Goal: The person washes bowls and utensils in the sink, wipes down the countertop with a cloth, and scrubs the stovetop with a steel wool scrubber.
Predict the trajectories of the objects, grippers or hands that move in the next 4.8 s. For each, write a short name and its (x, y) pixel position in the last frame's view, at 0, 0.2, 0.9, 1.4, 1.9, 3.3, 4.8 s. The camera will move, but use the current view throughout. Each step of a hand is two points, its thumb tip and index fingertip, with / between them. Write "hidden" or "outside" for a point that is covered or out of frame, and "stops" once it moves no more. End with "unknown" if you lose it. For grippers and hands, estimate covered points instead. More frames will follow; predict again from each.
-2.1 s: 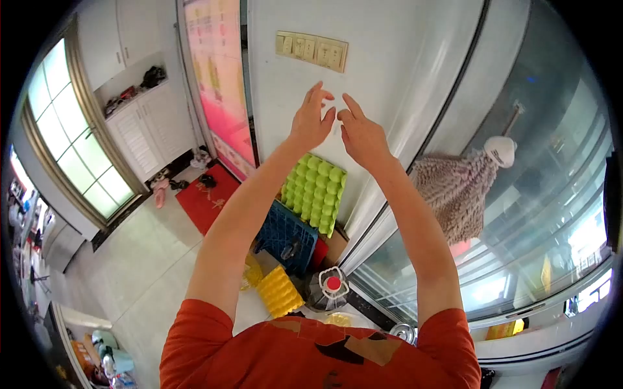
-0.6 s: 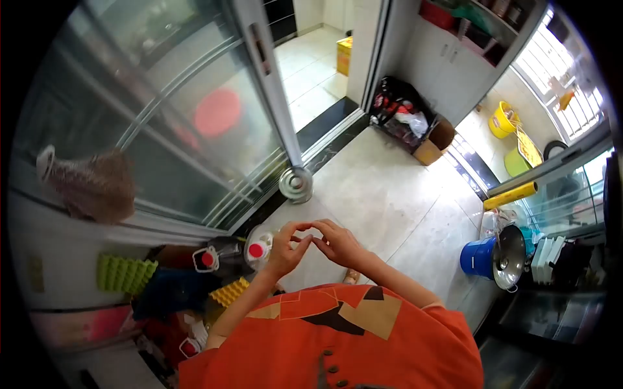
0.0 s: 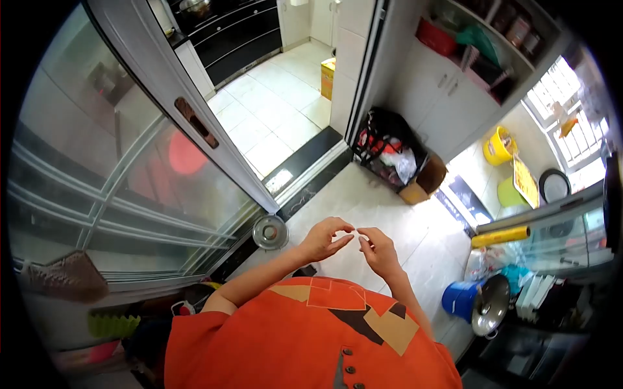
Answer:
left hand: (351, 237)/(352, 228) (342, 171)/(340, 169) (296, 54)/(294, 54) (259, 32)/(258, 30) (278, 6)/(278, 4) outside (337, 3)/(337, 4)
right hand: (362, 241)/(359, 231) (354, 178)/(352, 172) (302, 54)/(298, 53) (264, 27)/(261, 28) (280, 6)/(278, 6) outside outside

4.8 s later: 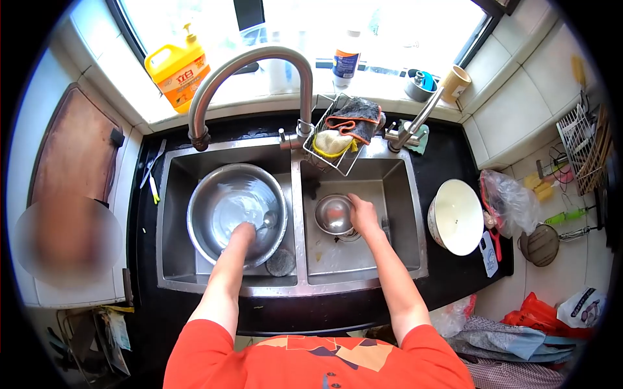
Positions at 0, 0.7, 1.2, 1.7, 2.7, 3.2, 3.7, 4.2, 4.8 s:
small steel bowl: (335, 214) (280, 221) (218, 205) (209, 199) (211, 192) (225, 191) (265, 180) (199, 178) (248, 146)
round steel soup spoon: (265, 222) (215, 212) (203, 201) (194, 194) (198, 189) (187, 191) (215, 172) (163, 180) (190, 198)
left hand: (250, 235)/(249, 233) (221, 226)/(220, 223) (220, 220)/(218, 206) (207, 215)/(209, 202) (212, 207)/(211, 197) (187, 199)/(197, 201) (218, 187)/(223, 173) (162, 185)/(169, 187) (193, 202)/(197, 200)
right hand: (355, 206)/(348, 195) (304, 209)/(284, 190) (252, 182)/(263, 164) (278, 130)/(280, 140) (247, 155)/(279, 137) (244, 183)/(246, 192) (296, 183)/(302, 160) (230, 161)/(222, 145) (269, 130)/(267, 120)

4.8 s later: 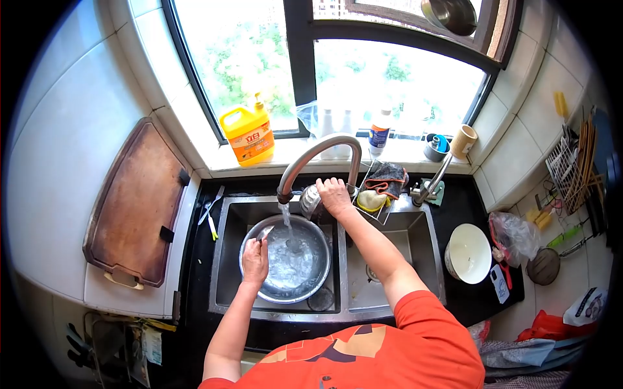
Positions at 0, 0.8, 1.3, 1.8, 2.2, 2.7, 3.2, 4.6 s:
small steel bowl: (311, 201) (330, 260) (362, 272) (351, 300) outside outside hidden hidden
round steel soup spoon: (262, 237) (259, 277) (311, 315) (300, 360) outside outside hidden hidden
left hand: (266, 241)/(267, 240) (259, 263)/(260, 248) (309, 293)/(313, 277) (292, 341)/(293, 336) outside outside unknown
right hand: (323, 189)/(321, 181) (349, 244)/(345, 229) (380, 258)/(381, 243) (360, 288)/(366, 271) (280, 388)/(269, 378) outside unknown

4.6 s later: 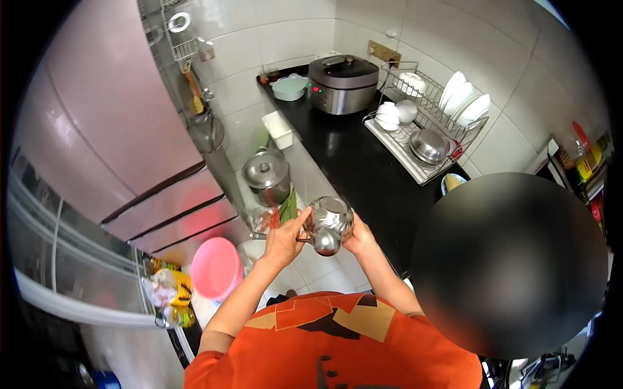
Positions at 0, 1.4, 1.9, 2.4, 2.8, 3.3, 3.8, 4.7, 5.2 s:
small steel bowl: (330, 216) (412, 112) (408, 111) (403, 108) (403, 108) (403, 108) (403, 108) hidden hidden
round steel soup spoon: (308, 240) (338, 118) (326, 112) (284, 128) (244, 130) (208, 72) (201, 67) hidden hidden
left hand: (302, 234)/(309, 210) (335, 120)/(337, 125) (323, 113)/(326, 120) (283, 130)/(281, 133) (229, 132)/(229, 133) (222, 112)/(220, 105) (218, 108)/(215, 104) (197, 164)/(194, 161) (157, 274)/(149, 270)
right hand: (349, 208)/(335, 207) (423, 121)/(418, 116) (412, 115)/(415, 117) (291, 132)/(283, 121) (253, 131)/(251, 130) (216, 78)/(213, 74) (204, 70)/(201, 67) (223, 136)/(220, 134) (151, 262)/(145, 262)

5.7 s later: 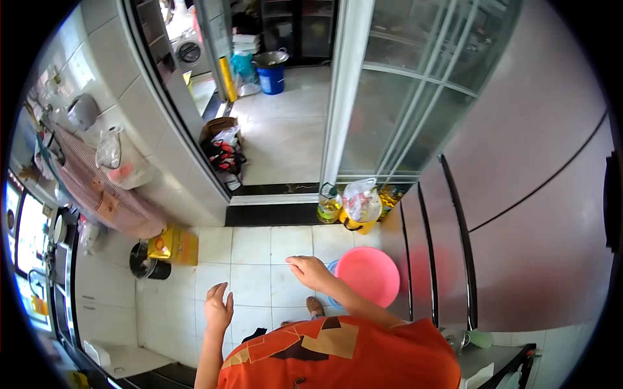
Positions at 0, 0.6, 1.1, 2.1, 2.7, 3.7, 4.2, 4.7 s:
fork and spoon bunch: hidden hidden hidden (62, 341) (62, 341) (62, 341) (61, 341) (57, 325)
left hand: (230, 295)/(226, 284) (145, 344)/(140, 340) (128, 365)/(126, 364) (85, 345)/(85, 347) (71, 338)/(70, 338) (62, 339)/(60, 342) (62, 342)/(63, 345) (56, 325)/(57, 324)
right hand: (292, 264)/(289, 259) (161, 320)/(159, 320) (118, 320)/(119, 320) (78, 314)/(78, 315) (67, 316)/(68, 317) (56, 305)/(57, 306) stops

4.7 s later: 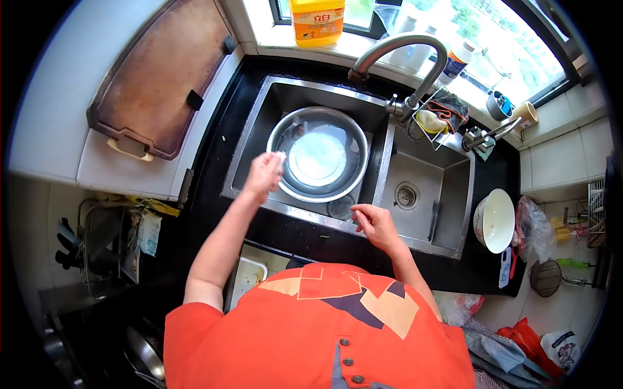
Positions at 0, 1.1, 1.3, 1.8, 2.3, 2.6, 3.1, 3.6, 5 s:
fork and spoon bunch: (279, 161) (343, 162) (349, 157) (342, 148) (321, 111) (321, 108) (333, 109) (336, 108) (346, 123)
left hand: (279, 154)/(284, 160) (346, 181)/(343, 187) (346, 171)/(344, 166) (340, 145)/(347, 158) (326, 122)/(331, 131) (321, 118)/(329, 124) (330, 118)/(341, 125) (332, 116)/(342, 129) (352, 128)/(339, 140)
right hand: (357, 213)/(353, 210) (341, 159)/(335, 163) (350, 158)/(343, 157) (364, 138)/(357, 137) (383, 92)/(383, 101) (386, 94)/(388, 97) (383, 99)/(384, 106) (384, 97)/(383, 105) (349, 89)/(348, 102)

